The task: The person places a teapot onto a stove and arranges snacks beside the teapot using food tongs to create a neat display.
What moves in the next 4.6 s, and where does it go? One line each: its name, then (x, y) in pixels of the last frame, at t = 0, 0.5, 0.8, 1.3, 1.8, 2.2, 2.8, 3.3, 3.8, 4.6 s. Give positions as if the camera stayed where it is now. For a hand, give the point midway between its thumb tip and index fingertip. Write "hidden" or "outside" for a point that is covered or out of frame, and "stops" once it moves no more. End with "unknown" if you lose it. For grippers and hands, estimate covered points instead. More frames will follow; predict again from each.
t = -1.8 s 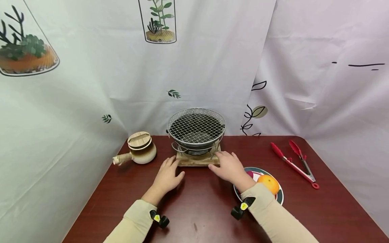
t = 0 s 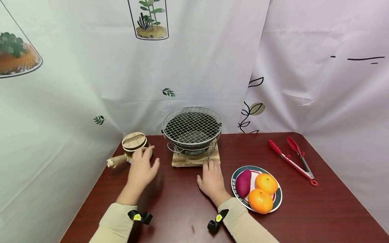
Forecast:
left hand: (151, 154) (116, 146) (110, 148) (116, 154) (119, 157) (120, 159) (119, 160) (119, 160) (119, 160) (118, 152)

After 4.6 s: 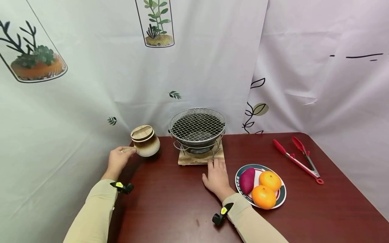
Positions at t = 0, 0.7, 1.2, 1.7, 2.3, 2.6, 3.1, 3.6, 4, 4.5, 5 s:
brown and cream ceramic teapot with wooden lid: (145, 141) (142, 128) (141, 120) (148, 114) (158, 109) (167, 105) (180, 104) (186, 105) (191, 106) (193, 106) (194, 106)
left hand: (128, 150) (124, 136) (124, 127) (131, 120) (141, 113) (151, 110) (164, 108) (171, 108) (175, 109) (178, 110) (179, 110)

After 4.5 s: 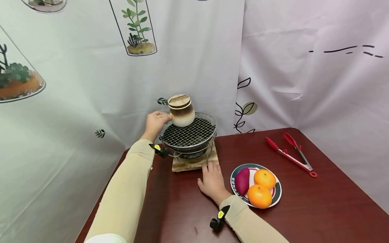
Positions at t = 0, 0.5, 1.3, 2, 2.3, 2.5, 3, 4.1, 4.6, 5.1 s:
left hand: (166, 116) (168, 116) (167, 115) (158, 111) (158, 115) (160, 121) (168, 137) (182, 163) (185, 169) (189, 169)

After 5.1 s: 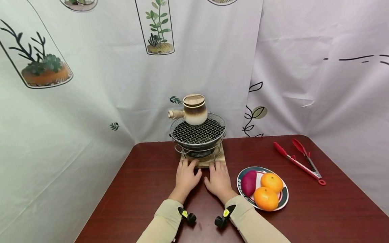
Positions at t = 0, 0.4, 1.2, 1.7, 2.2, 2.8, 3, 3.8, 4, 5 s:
red and steel food tongs: (301, 160) (301, 160) (301, 160) (301, 160) (301, 160) (301, 160) (301, 160) (301, 159) (301, 159) (309, 161)
right hand: (206, 172) (206, 172) (206, 170) (213, 159) (246, 148) (282, 148) (292, 150) (305, 163) (303, 166) (313, 166)

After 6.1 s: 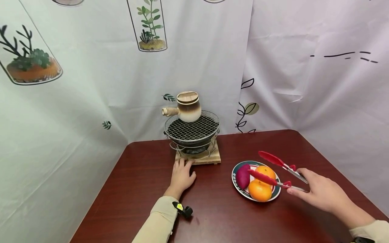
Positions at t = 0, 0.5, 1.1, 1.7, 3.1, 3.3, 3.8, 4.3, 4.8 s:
red and steel food tongs: (295, 180) (286, 193) (280, 196) (287, 198) (290, 196) (290, 193) (291, 174) (280, 155) (268, 141)
orange mandarin: (260, 190) (260, 190) (260, 190) (260, 190) (260, 188) (260, 184) (260, 165) (252, 148) (243, 136)
right hand: (293, 184) (285, 199) (281, 203) (288, 205) (292, 205) (292, 202) (292, 181) (282, 161) (270, 146)

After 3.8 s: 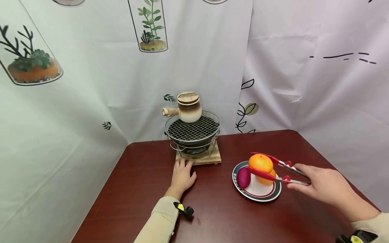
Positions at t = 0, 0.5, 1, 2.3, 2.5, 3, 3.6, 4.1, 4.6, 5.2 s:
red and steel food tongs: (292, 173) (282, 155) (270, 141) (233, 121) (231, 120) (227, 120) (226, 120) (233, 118) (259, 130) (292, 153)
orange mandarin: (260, 165) (253, 148) (243, 136) (215, 116) (213, 115) (210, 115) stops
right hand: (292, 181) (283, 161) (270, 146) (234, 123) (231, 124) (227, 124) (227, 125) (232, 122) (258, 132) (292, 157)

